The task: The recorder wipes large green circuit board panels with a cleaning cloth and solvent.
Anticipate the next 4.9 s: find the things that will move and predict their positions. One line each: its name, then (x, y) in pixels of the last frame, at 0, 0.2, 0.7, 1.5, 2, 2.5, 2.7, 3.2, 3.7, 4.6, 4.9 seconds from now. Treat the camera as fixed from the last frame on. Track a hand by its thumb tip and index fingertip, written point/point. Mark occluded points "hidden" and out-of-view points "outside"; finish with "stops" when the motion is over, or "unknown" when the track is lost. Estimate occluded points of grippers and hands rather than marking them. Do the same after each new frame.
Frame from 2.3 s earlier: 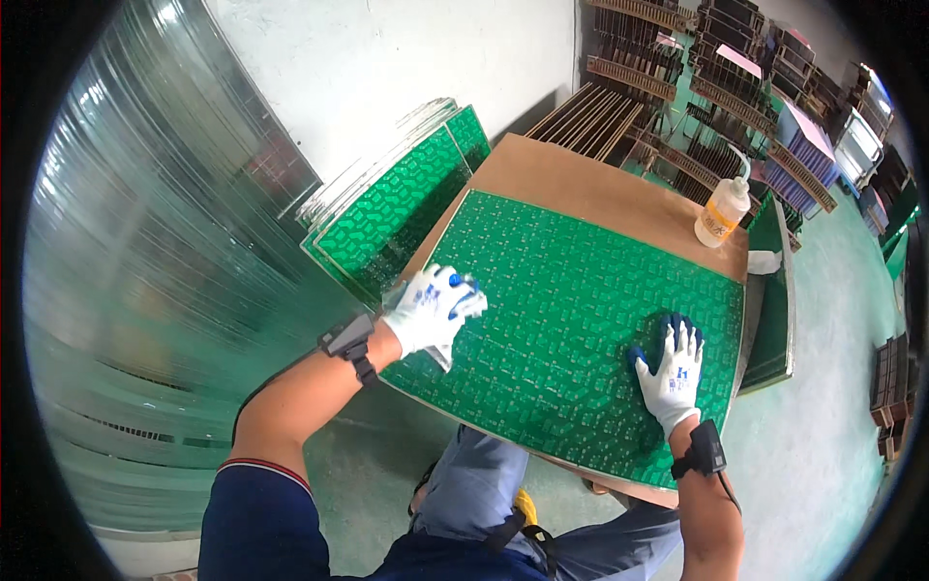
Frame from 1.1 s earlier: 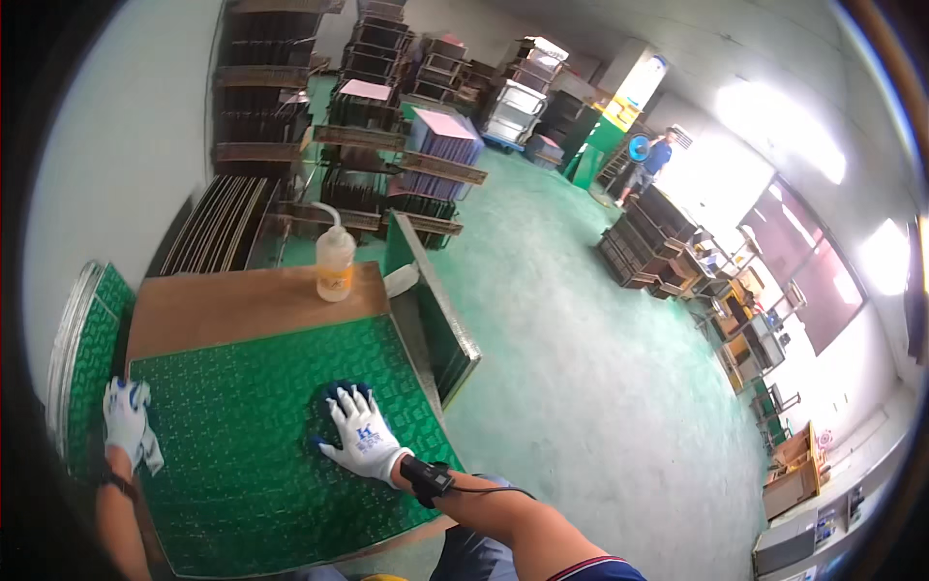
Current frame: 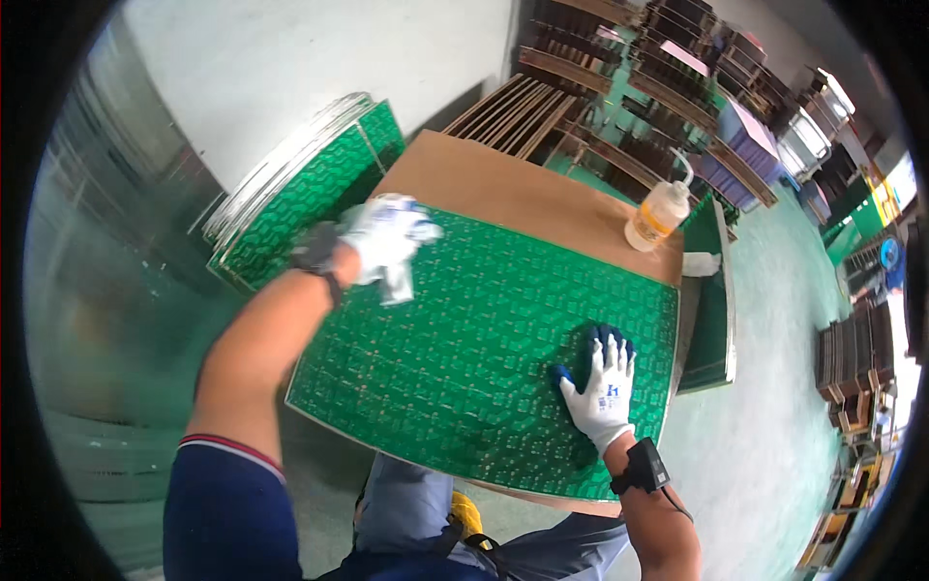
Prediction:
white cleaning cloth: (395, 256) (395, 246) (411, 270) (406, 250) (491, 308) (373, 322) (474, 366) (383, 325) (425, 354) (327, 308) (493, 379)
left hand: (419, 242)/(433, 242) (425, 233)/(431, 232) (440, 256)/(452, 231) (432, 237)/(436, 214) (531, 326)/(547, 297) (402, 332)/(412, 301) (506, 391)/(530, 364) (401, 313)/(410, 285) (447, 401)/(467, 392) (358, 307)/(366, 301) (513, 408)/(526, 395)
right hand: (562, 375)/(598, 333) (548, 376)/(583, 338) (540, 372)/(576, 335) (564, 374)/(599, 335) (558, 367)/(592, 333) (573, 362)/(603, 327) (566, 361)/(594, 327) (566, 355)/(593, 323) (567, 357)/(595, 325) (568, 353)/(593, 316) (582, 366)/(609, 335)

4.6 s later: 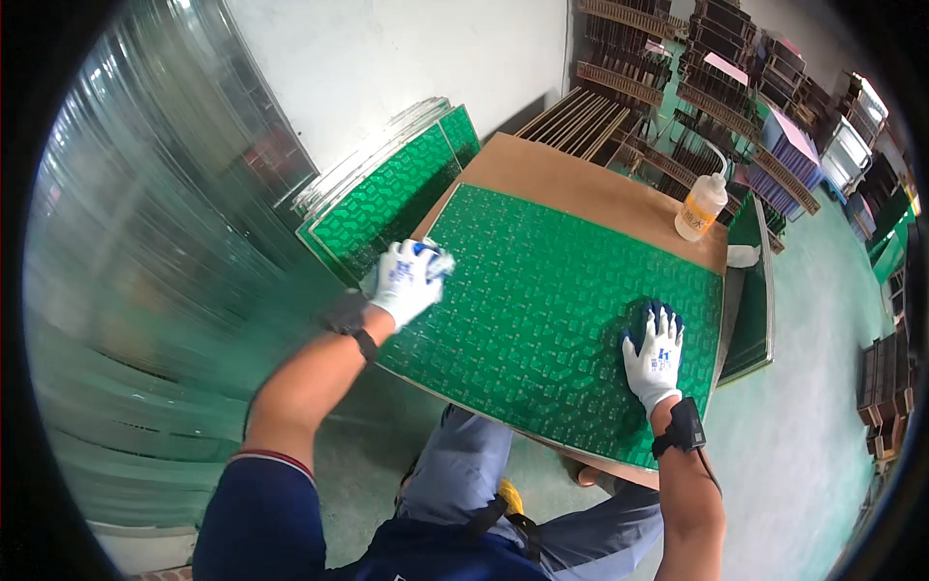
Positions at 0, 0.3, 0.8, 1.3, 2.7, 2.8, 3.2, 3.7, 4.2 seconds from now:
white cleaning cloth: (414, 277) (560, 353) (430, 333) (406, 326) (441, 314) (459, 324) (471, 319) (491, 318) (462, 246)
left hand: (442, 278)/(450, 274) (575, 381)/(588, 370) (421, 326)/(429, 300) (405, 299)/(418, 283) (460, 307)/(481, 304) (475, 316)/(495, 314) (499, 319)/(511, 316) (509, 317)/(528, 314) (473, 247)/(482, 223)
right hand: (628, 337)/(652, 304) (640, 350)/(666, 322) (627, 348)/(653, 321) (636, 344)/(657, 308) (632, 344)/(658, 310) (629, 345)/(656, 310) (628, 343)/(655, 308) (630, 346)/(658, 313) (606, 342)/(634, 314)

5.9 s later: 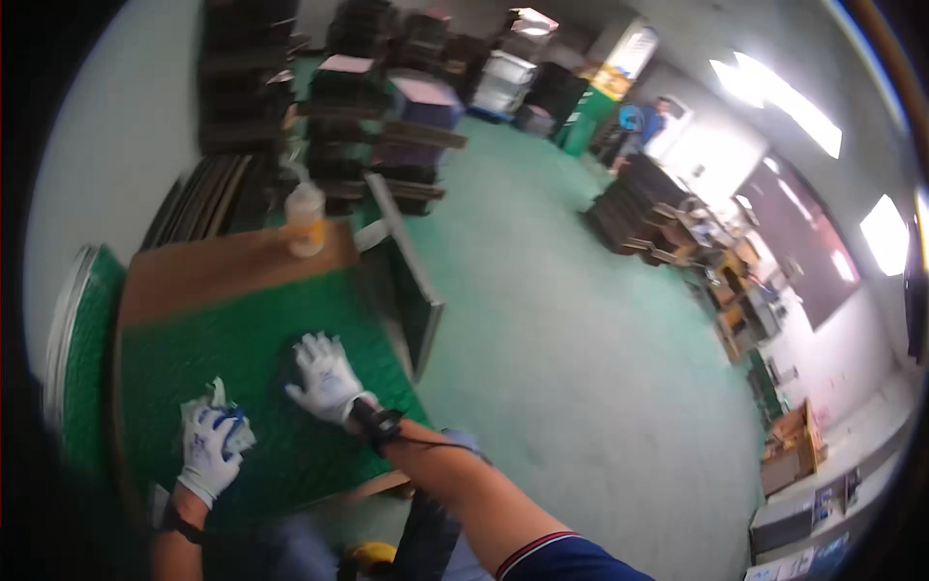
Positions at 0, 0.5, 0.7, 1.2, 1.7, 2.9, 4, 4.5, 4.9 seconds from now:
white cleaning cloth: (216, 421) (253, 401) (188, 428) (227, 415) (208, 445) (155, 478) (175, 480) (160, 339) (259, 318)
left hand: (238, 455)/(236, 426) (283, 423)/(279, 415) (209, 438)/(217, 434) (248, 423)/(252, 404) (257, 464)/(249, 445) (183, 474)/(181, 469) (208, 486)/(201, 469) (190, 326)/(180, 327) (299, 327)/(302, 318)
right hand: (290, 387)/(301, 345) (321, 366)/(325, 327) (332, 365)/(334, 326) (324, 369)/(330, 327) (320, 369)/(325, 326) (318, 369)/(322, 322) (325, 369)/(327, 325) (318, 384)/(325, 337) (301, 387)/(311, 341)

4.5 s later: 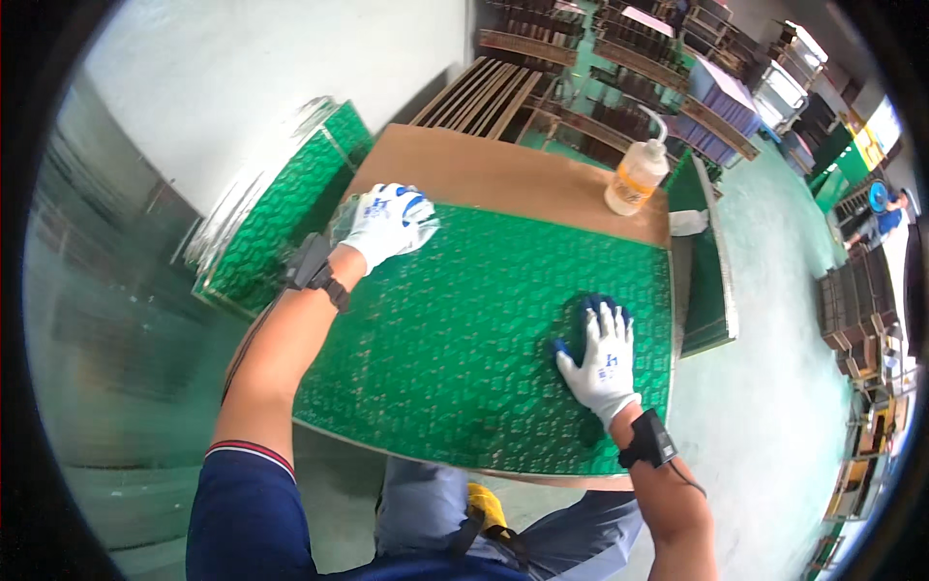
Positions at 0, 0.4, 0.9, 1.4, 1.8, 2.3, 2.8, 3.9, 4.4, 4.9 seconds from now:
white cleaning cloth: (386, 221) (530, 252) (394, 355) (445, 389) (385, 388) (371, 392) (399, 381) (339, 379) (381, 385) (444, 398)
left hand: (432, 222)/(419, 218) (571, 282)/(577, 274) (417, 387)/(429, 358) (490, 428)/(498, 405) (435, 411)/(438, 388) (407, 408)/(403, 389) (421, 404)/(422, 380) (382, 395)/(385, 380) (426, 409)/(427, 396) (489, 429)/(493, 414)
right hand: (560, 349)/(592, 305) (543, 345)/(575, 303) (586, 332)/(611, 297) (583, 328)/(607, 291) (576, 325)/(601, 284) (542, 336)/(576, 292) (563, 332)/(597, 296) (594, 326)/(620, 288) stops

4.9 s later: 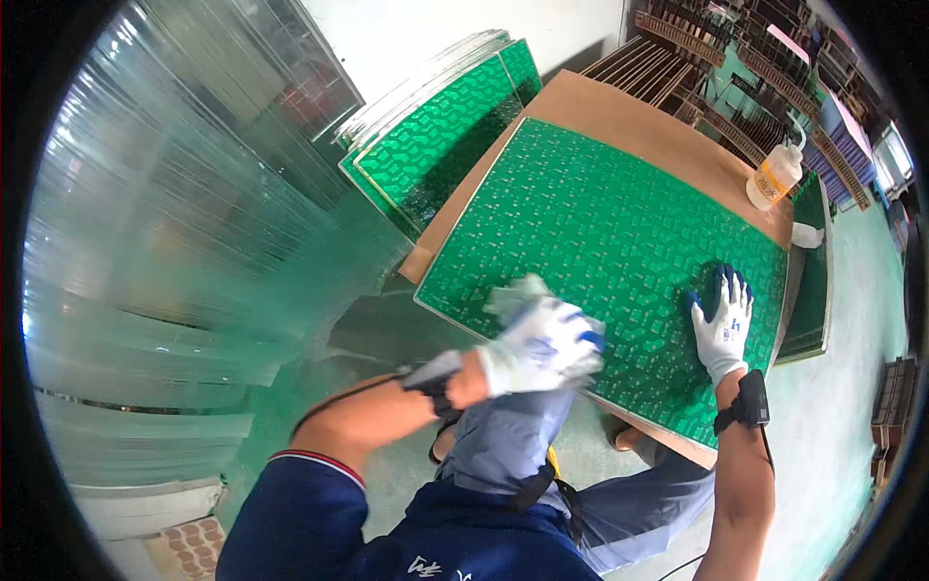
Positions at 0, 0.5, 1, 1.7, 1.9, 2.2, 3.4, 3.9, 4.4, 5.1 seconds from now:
white cleaning cloth: (541, 327) (424, 293) (402, 330) (431, 325) (400, 303) (406, 319) (424, 319) (459, 341) (478, 341) (413, 190)
left hand: (576, 369)/(584, 354) (448, 288)/(456, 272) (418, 331)/(424, 310) (466, 350)/(465, 330) (462, 327)/(458, 311) (437, 308)/(437, 295) (465, 338)/(461, 319) (486, 353)/(491, 326) (504, 367)/(516, 336) (399, 163)/(410, 133)

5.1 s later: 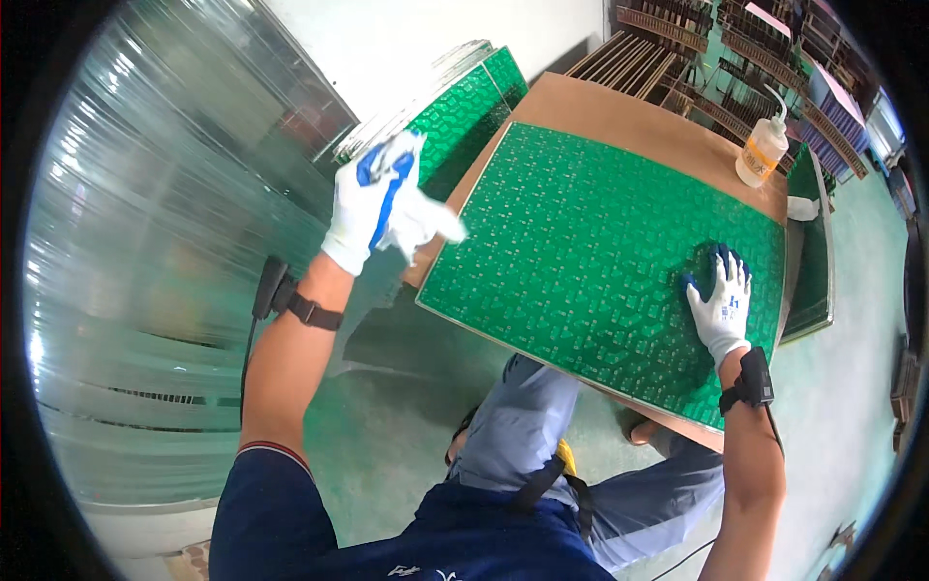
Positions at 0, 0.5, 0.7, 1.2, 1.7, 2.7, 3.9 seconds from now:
white cleaning cloth: (411, 199) (578, 317) (533, 308) (520, 329) (563, 337) (627, 321) (505, 309)
left hand: (396, 175)/(404, 146) (598, 354)/(610, 331) (554, 346)/(565, 330) (537, 371)/(551, 354) (564, 384)/(583, 370) (616, 366)/(645, 345) (507, 359)/(542, 327)
right hand: (691, 282)/(718, 251) (690, 287)/(719, 252) (686, 280)/(717, 249) (679, 278)/(712, 248) (676, 277)/(710, 248) (703, 278)/(732, 246) (673, 266)/(702, 237)

